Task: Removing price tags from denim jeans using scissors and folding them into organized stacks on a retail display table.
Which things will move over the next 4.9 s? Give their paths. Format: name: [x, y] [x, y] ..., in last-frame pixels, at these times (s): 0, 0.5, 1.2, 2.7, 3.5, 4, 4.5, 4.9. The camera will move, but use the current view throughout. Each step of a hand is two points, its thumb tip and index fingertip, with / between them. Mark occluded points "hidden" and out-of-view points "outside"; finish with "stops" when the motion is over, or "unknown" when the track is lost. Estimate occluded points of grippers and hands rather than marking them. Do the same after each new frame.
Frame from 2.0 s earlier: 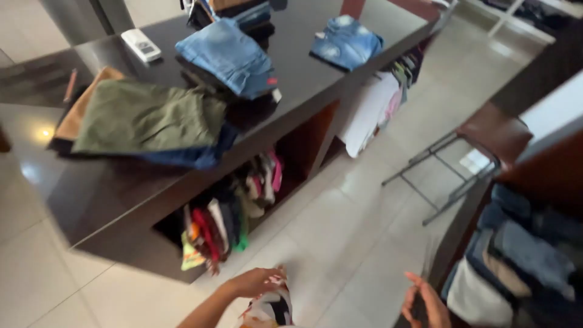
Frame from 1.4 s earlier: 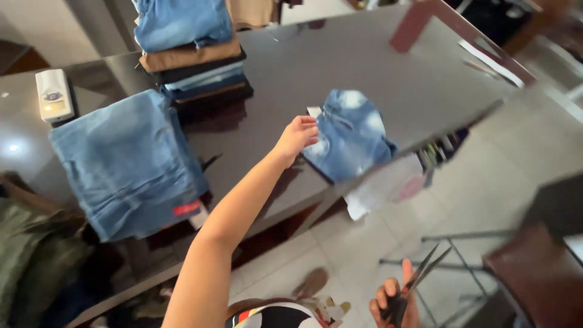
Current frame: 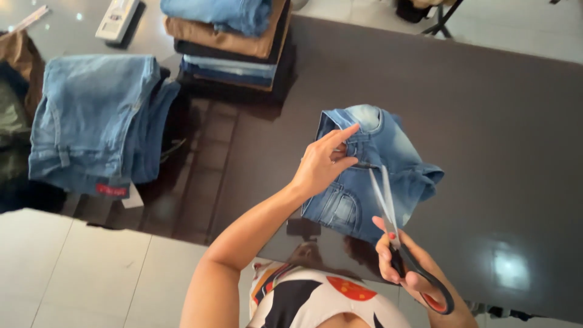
small faded blue jeans: [369, 175] [375, 170] [378, 168] [361, 173] [325, 182] stops
black and red scissors: [394, 237] [387, 222] [388, 220] [443, 147] [426, 225] [416, 219] [395, 202] [382, 196]
left hand: [354, 159]/[358, 127] [353, 164]/[358, 133] [349, 166]/[362, 139] [350, 141]/[343, 130] [365, 171]/[374, 155] [365, 176]/[375, 143] [354, 177]/[355, 169] [356, 180]/[360, 179]
right hand: [411, 274]/[376, 218] [400, 258]/[367, 206] [396, 252]/[364, 205] [409, 165]/[433, 151] [430, 267]/[417, 237] [417, 260]/[409, 232] [386, 250]/[393, 206] [375, 252]/[379, 203]

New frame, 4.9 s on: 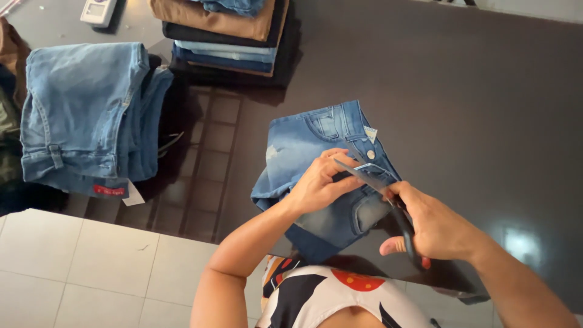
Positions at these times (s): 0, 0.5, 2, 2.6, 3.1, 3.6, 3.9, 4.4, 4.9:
small faded blue jeans: [324, 180] [327, 180] [329, 180] [332, 188] [335, 201] stops
black and red scissors: [390, 196] [388, 195] [444, 235] [496, 214] stops
left hand: [361, 179]/[365, 178] [367, 182]/[367, 186] [356, 164]/[342, 173] [325, 204]/[337, 183] [352, 190]/[379, 183] [351, 179]/[358, 168] [372, 170]/[377, 158] [368, 184]/[366, 162] [359, 180]/[363, 164]
right hand: [381, 254]/[386, 201] [378, 252]/[387, 209] [442, 287]/[426, 227] [444, 210]/[448, 177] [376, 214]/[372, 212] [389, 189]/[386, 186] [373, 177]/[369, 178] [370, 173]/[373, 173] [370, 179]/[373, 169]

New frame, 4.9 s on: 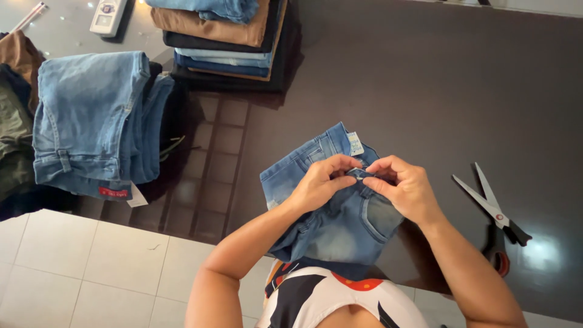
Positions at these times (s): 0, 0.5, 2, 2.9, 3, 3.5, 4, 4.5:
black and red scissors: [500, 219] [500, 219] [500, 219] [500, 219] [500, 219] [500, 219] [499, 220] [486, 193]
left hand: [354, 181]/[359, 165] [356, 160]/[358, 151] [358, 165]/[350, 129] [362, 176]/[364, 152] [358, 181]/[363, 171] [307, 130]/[314, 135] [306, 134]/[310, 133] [301, 136]/[309, 134]
right hand: [365, 181]/[369, 170] [364, 165]/[367, 152] [350, 155]/[369, 139] [371, 164]/[368, 154] [376, 166]/[366, 153] [383, 163]/[371, 155] [483, 236]/[522, 214] [485, 196]/[486, 175]

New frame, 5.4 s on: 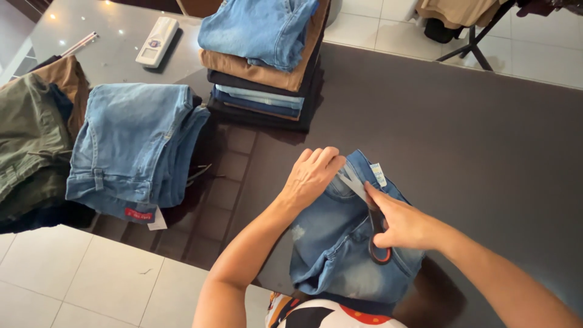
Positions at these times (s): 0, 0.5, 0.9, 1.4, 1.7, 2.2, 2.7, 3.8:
black and red scissors: [372, 204] [357, 191] [357, 191] [358, 186] [381, 183] [414, 226] [420, 226] [402, 197]
left hand: [341, 161]/[337, 164] [347, 166]/[341, 166] [347, 169]/[345, 168] [314, 148]/[318, 151] [302, 150]/[308, 137] [362, 191]/[362, 186] [354, 178]/[354, 183] [347, 156]/[350, 157]
right hand: [380, 246]/[367, 185] [363, 232]/[348, 174] [356, 235]/[347, 168] [352, 241]/[357, 171] [366, 223]/[379, 164] [406, 265]/[402, 215] [415, 270]/[416, 225] [422, 240]/[399, 190]

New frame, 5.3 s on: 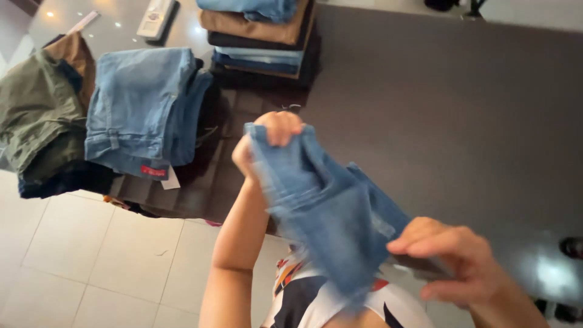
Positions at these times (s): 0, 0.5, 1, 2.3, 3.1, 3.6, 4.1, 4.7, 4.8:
small faded blue jeans: [328, 210] [278, 215] [356, 215] [377, 193] [368, 204] [367, 197] [386, 192] [355, 212] [396, 197]
left hand: [252, 146]/[274, 149] [214, 180]/[226, 167] [191, 178]/[211, 191] [274, 215]/[290, 203] [269, 214]/[298, 208] [257, 238]/[237, 201] [265, 242]/[262, 227] [333, 271]/[333, 276] [408, 257]/[407, 255]
right hand: [419, 299]/[410, 253] [368, 222]/[372, 173] [483, 214]/[493, 188] [561, 172]/[576, 162] [542, 198]/[554, 198] unknown

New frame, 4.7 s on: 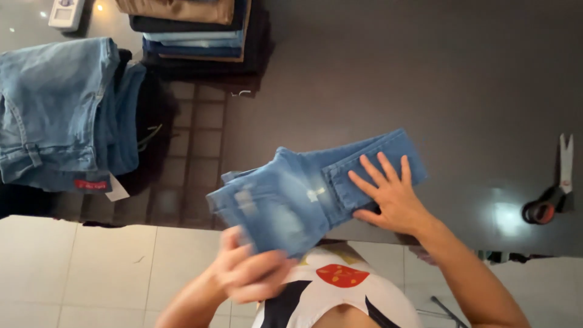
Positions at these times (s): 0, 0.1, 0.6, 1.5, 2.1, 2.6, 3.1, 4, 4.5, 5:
small faded blue jeans: [314, 196] [352, 174] [380, 165] [371, 164] [378, 157] [373, 162] [377, 158] [381, 158] [376, 176] [373, 172]
left hand: [289, 265]/[289, 270] [361, 238]/[360, 236] [374, 194]/[380, 162] [376, 142]/[386, 134] [388, 159]/[386, 164] [382, 164]/[382, 167] [384, 155]/[380, 163] [375, 138]/[379, 111] [364, 153]/[376, 126] [235, 111]/[235, 91]
right hand: [355, 214]/[351, 174] [356, 217]/[351, 187] [404, 206]/[416, 174] [401, 176]/[424, 132] [414, 164]/[425, 133] [402, 164]/[401, 167] [399, 157]/[398, 169] [426, 167]/[446, 142] [392, 203]/[403, 180] [388, 197]/[398, 172]

